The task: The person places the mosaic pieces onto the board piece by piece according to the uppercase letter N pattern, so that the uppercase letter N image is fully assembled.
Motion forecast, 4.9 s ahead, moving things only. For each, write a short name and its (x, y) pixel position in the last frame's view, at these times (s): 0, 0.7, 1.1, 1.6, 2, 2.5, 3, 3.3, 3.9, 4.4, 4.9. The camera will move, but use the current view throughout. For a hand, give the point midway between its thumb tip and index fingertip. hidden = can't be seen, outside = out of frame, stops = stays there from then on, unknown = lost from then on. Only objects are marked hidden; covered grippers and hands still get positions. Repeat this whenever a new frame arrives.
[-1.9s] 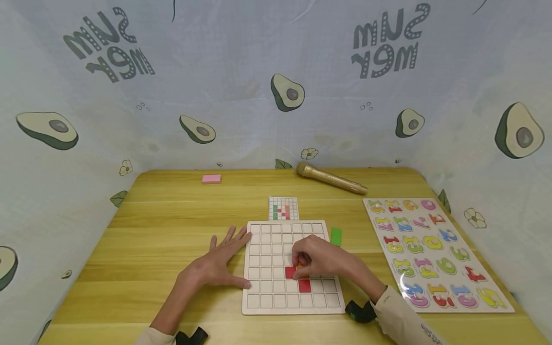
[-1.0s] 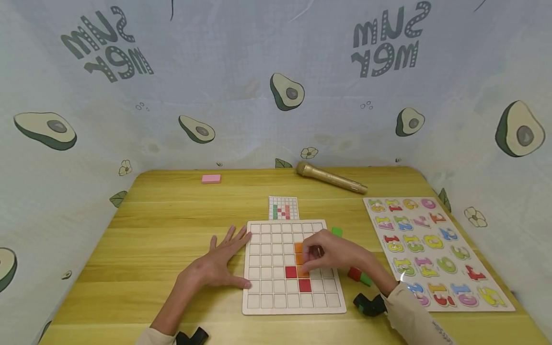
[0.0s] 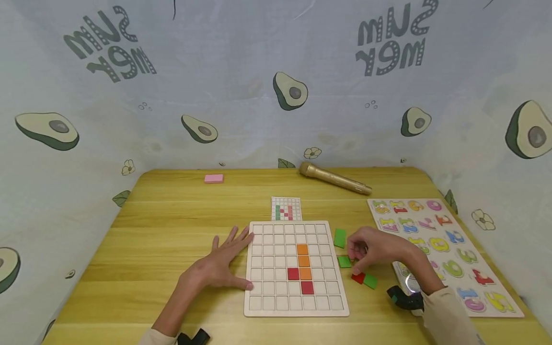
red square mosaic tile: (358, 278) (358, 277) (355, 273) (354, 265) (355, 263) (355, 259) (341, 252) (315, 251) (291, 256) (280, 262) (280, 261)
right hand: (363, 268) (366, 270) (365, 272) (365, 268) (368, 268) (367, 263) (349, 250) (325, 249) (300, 254) (289, 259) (288, 261)

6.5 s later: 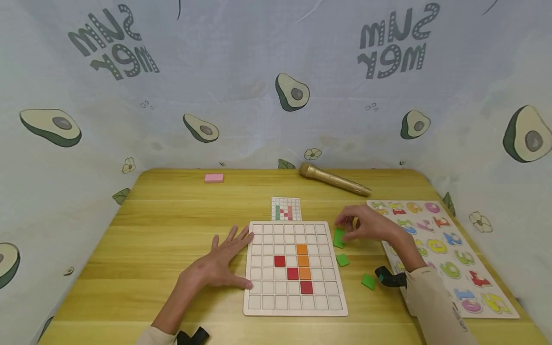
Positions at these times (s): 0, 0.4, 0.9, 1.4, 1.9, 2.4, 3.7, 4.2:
green square mosaic tile: (339, 234) (339, 234) (341, 233) (341, 232) (328, 230) (302, 240) (268, 248) (268, 249)
right hand: (350, 235) (349, 238) (350, 238) (351, 233) (337, 226) (312, 237) (275, 248) (275, 249)

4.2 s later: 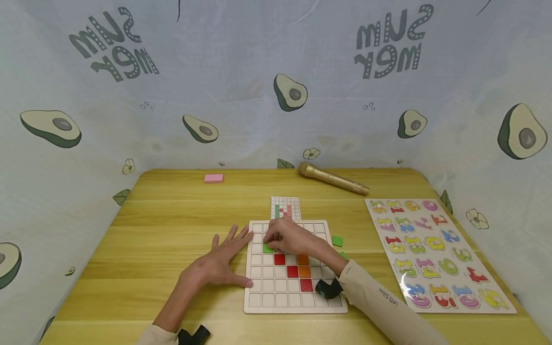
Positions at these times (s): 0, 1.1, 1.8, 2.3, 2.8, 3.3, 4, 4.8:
green square mosaic tile: (337, 241) (337, 241) (337, 242) (337, 242) (336, 240) (336, 241) (337, 238) (286, 254)
right hand: (275, 248) (338, 235) (350, 246) (348, 245) (347, 244) (349, 244) (348, 236) (299, 251)

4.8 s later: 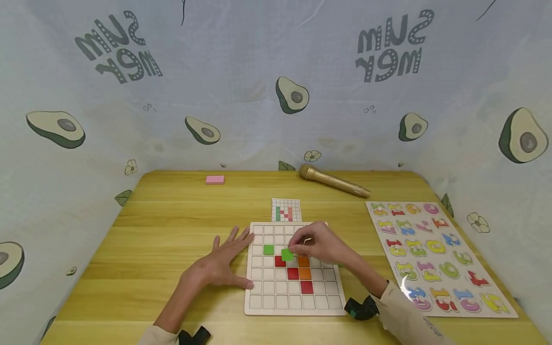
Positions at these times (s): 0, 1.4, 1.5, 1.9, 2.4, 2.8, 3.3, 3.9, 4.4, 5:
green square mosaic tile: (287, 255) (268, 268) (268, 267) (268, 261) stops
right hand: (300, 253) (277, 271) (278, 270) (277, 265) (279, 266) (301, 253) (338, 249) (354, 258) stops

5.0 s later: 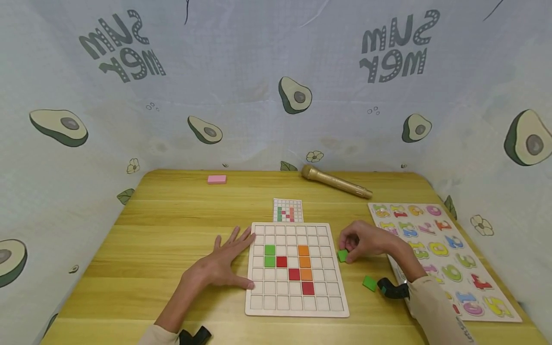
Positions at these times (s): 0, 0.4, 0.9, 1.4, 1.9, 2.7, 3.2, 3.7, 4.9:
green square mosaic tile: (342, 256) (344, 253) (333, 252) (306, 256) (284, 263) (270, 271) stops
right hand: (355, 258) (356, 253) (345, 250) (317, 255) (295, 263) (280, 271) (280, 273) (281, 277) (280, 278)

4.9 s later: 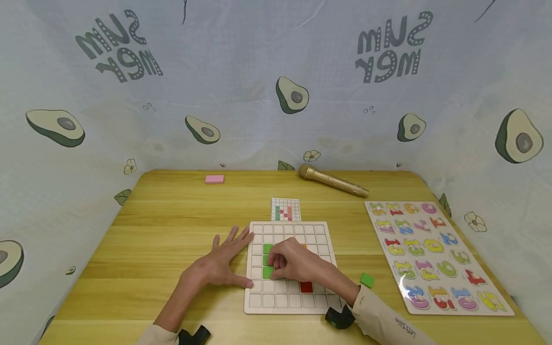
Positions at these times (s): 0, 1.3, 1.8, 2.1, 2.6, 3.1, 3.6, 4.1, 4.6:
green square mosaic tile: (367, 280) (365, 277) (355, 269) (344, 255) (344, 253) (344, 253) (344, 254) (340, 242) (340, 244)
right hand: (279, 277) (367, 277) (362, 268) (356, 257) (356, 258) (356, 258) (357, 258) (356, 256) (350, 248)

